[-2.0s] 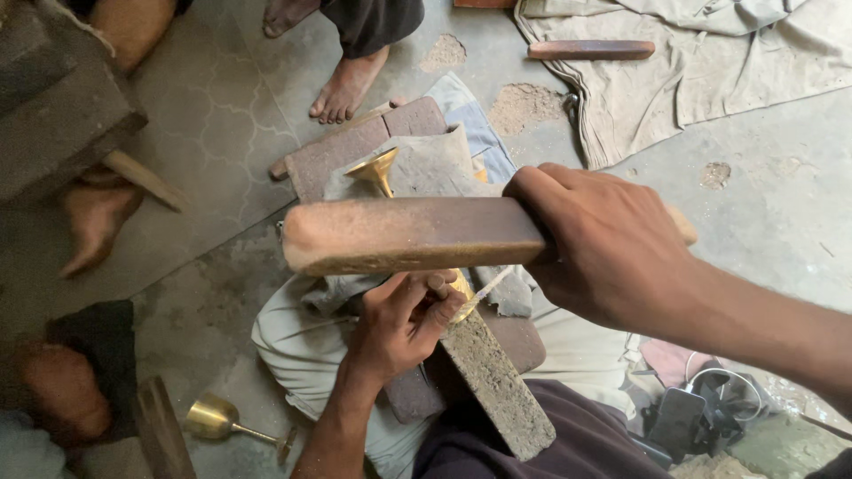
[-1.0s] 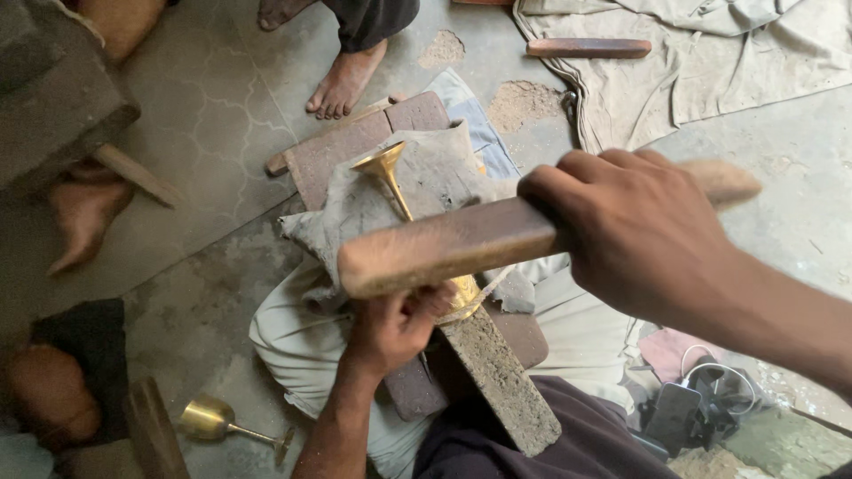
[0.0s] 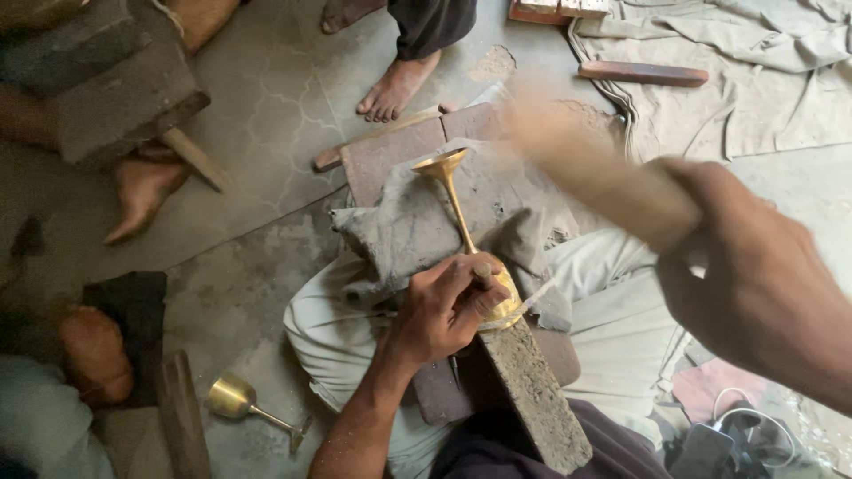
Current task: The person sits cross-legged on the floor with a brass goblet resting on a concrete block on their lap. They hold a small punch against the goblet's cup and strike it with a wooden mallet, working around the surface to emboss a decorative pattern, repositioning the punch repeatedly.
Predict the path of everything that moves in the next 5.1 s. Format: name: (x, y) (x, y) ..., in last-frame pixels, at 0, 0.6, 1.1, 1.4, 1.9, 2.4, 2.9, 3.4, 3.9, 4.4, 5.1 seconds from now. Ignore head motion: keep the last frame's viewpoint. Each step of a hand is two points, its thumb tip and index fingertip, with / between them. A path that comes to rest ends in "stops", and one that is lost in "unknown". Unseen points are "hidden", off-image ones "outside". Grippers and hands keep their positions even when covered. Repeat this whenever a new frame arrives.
wooden mallet stick: (639, 202) (666, 221) (629, 209) (661, 229) (665, 209) (651, 191) (668, 188) (641, 220) (639, 218) (648, 215) (640, 234)
small metal punch: (485, 275) (484, 273) (484, 271) (472, 279) (450, 294) (490, 293) (488, 293) hidden hidden hidden (471, 279)
left hand: (502, 292)/(493, 268) (510, 292)/(504, 260) (502, 290)/(496, 276) (504, 295)/(500, 259) (484, 306)/(461, 290) (506, 319)/(485, 286) (505, 316)/(487, 286) (503, 316)/(497, 285) (507, 317)/(498, 274) (500, 319)/(494, 272) (499, 309)/(494, 295)
right hand: (674, 234)/(663, 164) (700, 208)/(651, 184) (708, 213)/(659, 177) (695, 218)/(649, 194) (708, 229)/(676, 174) (688, 210)/(650, 158) (680, 217)/(652, 172) (691, 201)/(635, 195) (682, 211)/(633, 188) (678, 203)/(633, 178) (683, 225)/(632, 207)

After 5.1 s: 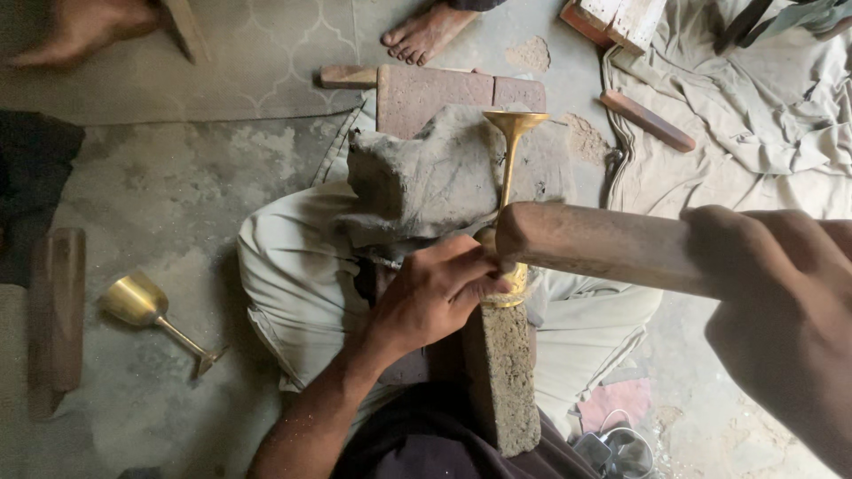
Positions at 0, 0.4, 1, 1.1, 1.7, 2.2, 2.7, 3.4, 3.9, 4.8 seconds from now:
wooden mallet stick: (686, 254) (660, 187) (593, 165) (573, 202) (553, 181) (561, 174) (560, 214) (573, 206) (581, 214) (569, 230)
left hand: (508, 286)/(509, 271) (504, 270)/(493, 251) (509, 273)/(497, 243) (511, 276)/(490, 257) (506, 280)/(493, 257) (507, 277)/(497, 253) (505, 285)/(498, 250) (501, 288)/(495, 257) (497, 289)/(494, 252) (493, 294)/(487, 247)
right hand: (729, 258)/(691, 226) (686, 227)/(707, 217) (621, 212)/(633, 149) (624, 204)/(624, 190) (602, 206)/(596, 176) (588, 220)/(582, 183) (607, 205)/(593, 186) (610, 198)/(594, 170) (622, 200)/(611, 189) (601, 213)/(595, 208)

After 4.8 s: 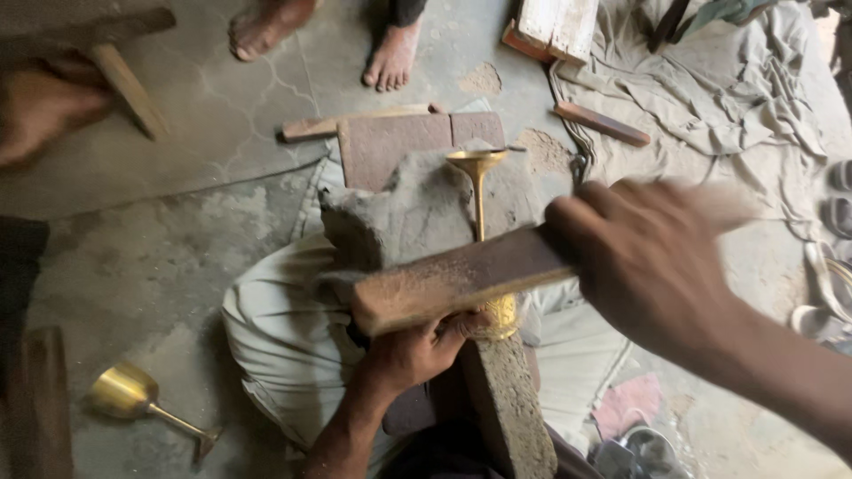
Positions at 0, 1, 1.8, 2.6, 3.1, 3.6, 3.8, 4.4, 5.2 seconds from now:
wooden mallet stick: (546, 253) (619, 252) (640, 226) (607, 217) (580, 221) (578, 224) (552, 215) (578, 223) (592, 229)
small metal punch: hidden (402, 280) (488, 269) (484, 270) (486, 272) (488, 276) (482, 267) (487, 286) (486, 289)
left hand: (485, 327)/(471, 282) (439, 296)/(414, 274) (509, 286)/(483, 269) (506, 289)/(483, 277) (509, 291)/(484, 278) (509, 293)/(485, 277) (506, 288)/(484, 270) (510, 303)/(491, 284) (511, 309)/(490, 293)
right hand: (572, 232)/(566, 229) (603, 287)/(620, 259) (646, 221)/(633, 206) (618, 214)/(601, 203) (605, 209)/(597, 200) (603, 212)/(592, 204) (613, 217)/(597, 202) (649, 229)/(623, 187) (612, 223)/(596, 206)

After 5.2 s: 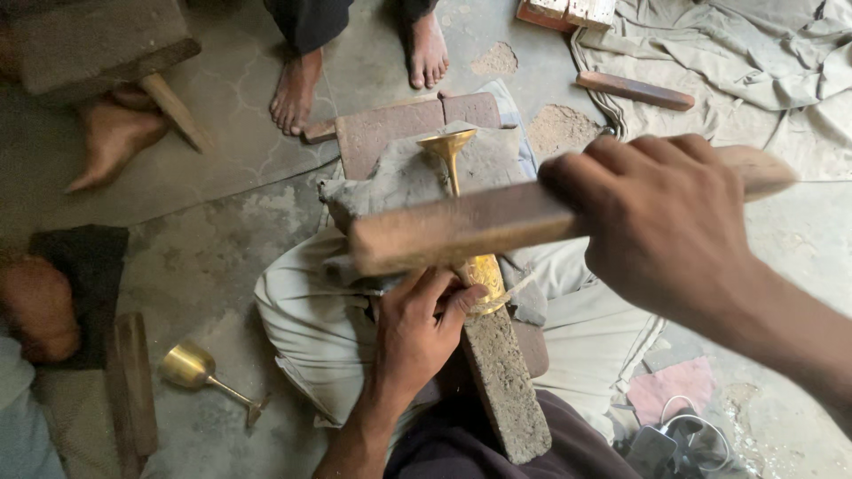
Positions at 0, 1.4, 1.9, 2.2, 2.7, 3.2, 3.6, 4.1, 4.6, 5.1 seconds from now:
wooden mallet stick: (566, 209) (515, 209) (501, 211) (627, 213) (627, 308) (628, 310) (633, 288) (650, 263) (647, 297) (651, 282)
small metal punch: (463, 274) (453, 269) (460, 275) (398, 314) (368, 341) (431, 305) (513, 247) (533, 263) (538, 274) (514, 272)
left hand: (487, 293)/(468, 278) (481, 290)/(464, 277) (484, 293)/(467, 274) (434, 317)/(411, 305) (399, 351)/(380, 332) (460, 320)/(440, 298) (521, 272)/(519, 227) (525, 288)/(532, 250) (521, 297)/(539, 264) (517, 291)/(519, 263)
right hand: (585, 201)/(568, 185) (590, 224)/(565, 187) (565, 217)/(542, 188) (653, 243)/(659, 207) (599, 327)/(608, 328) (604, 328)/(612, 327) (614, 321)/(635, 301) (675, 279)/(670, 240) (671, 307)/(658, 275) (681, 295)/(670, 255)

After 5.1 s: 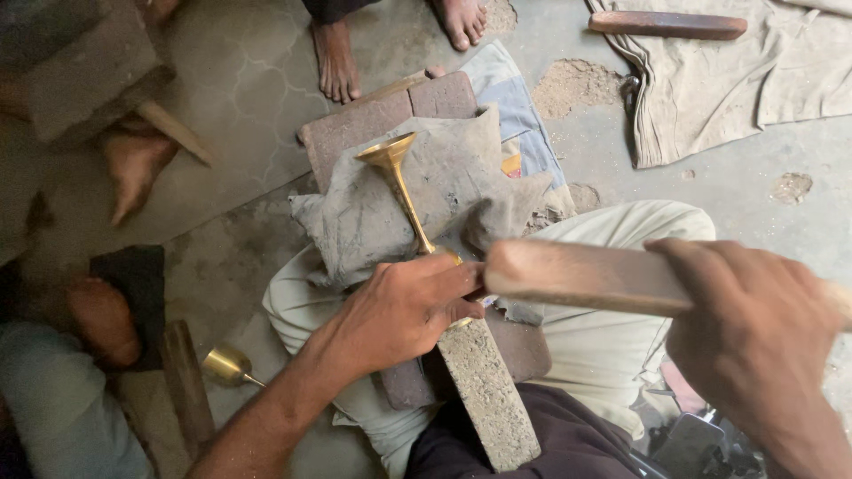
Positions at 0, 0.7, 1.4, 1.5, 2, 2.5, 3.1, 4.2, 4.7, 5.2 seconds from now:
wooden mallet stick: (652, 283) (700, 275) (706, 270) (642, 301) (647, 280) (672, 299) (718, 146) (600, 270) (479, 245) (575, 216)
small metal punch: (477, 290) (482, 291) (494, 294) (488, 298) (465, 294) (491, 289) (439, 290) hidden (372, 304) (385, 311)
left hand: (480, 312)/(481, 280) (475, 318)/(482, 278) (472, 314)/(495, 279) (471, 320)/(490, 284) (470, 317)/(477, 281) (475, 309)/(484, 283) (455, 311)/(442, 278) (463, 303)/(452, 289) (399, 311)/(387, 293) (417, 317)/(401, 301)
right hand: (691, 297)/(673, 252) (683, 299)/(710, 246) (660, 321)/(682, 266) (683, 323)/(663, 277) (674, 301)/(673, 233) (720, 310)/(704, 279) (630, 286)/(628, 214) (639, 268)/(592, 218) (444, 295)/(475, 243) (538, 260)/(570, 230)

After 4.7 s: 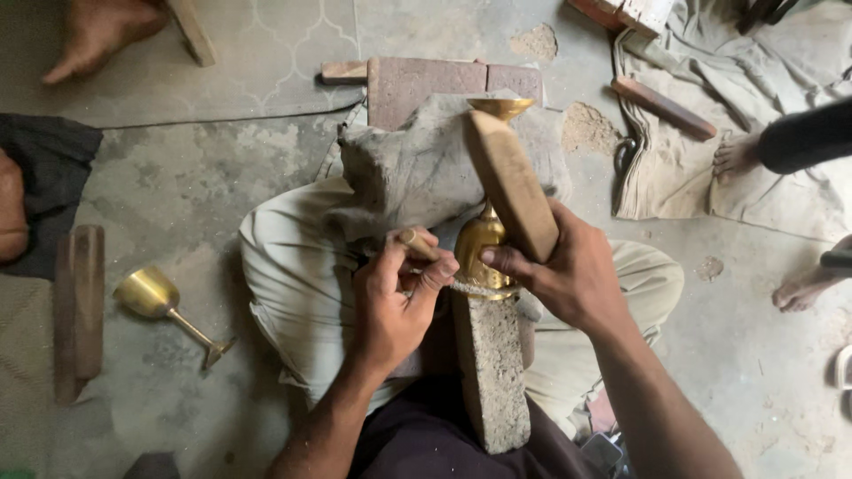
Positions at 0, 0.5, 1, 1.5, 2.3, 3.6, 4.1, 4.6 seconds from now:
wooden mallet stick: (532, 224) (608, 226) (648, 309) (705, 245) (607, 247) (639, 230) (644, 230) (609, 222)
small metal punch: (421, 247) (442, 256) (438, 257) (455, 256) hidden hidden hidden hidden
left hand: (451, 260)/(436, 242) (476, 269)/(458, 251) (479, 271)/(461, 260) (489, 261)/(470, 247) (475, 286)/(469, 270) (485, 279)/(465, 258) (482, 289)/(471, 268) (490, 289)/(470, 257)
right hand: (490, 259)/(519, 222) (567, 255)/(592, 239) (619, 306)/(628, 305) (666, 281)/(699, 237) (648, 232)/(616, 170) (669, 204)/(626, 169) (686, 217)/(653, 176) (668, 188)/(634, 163)

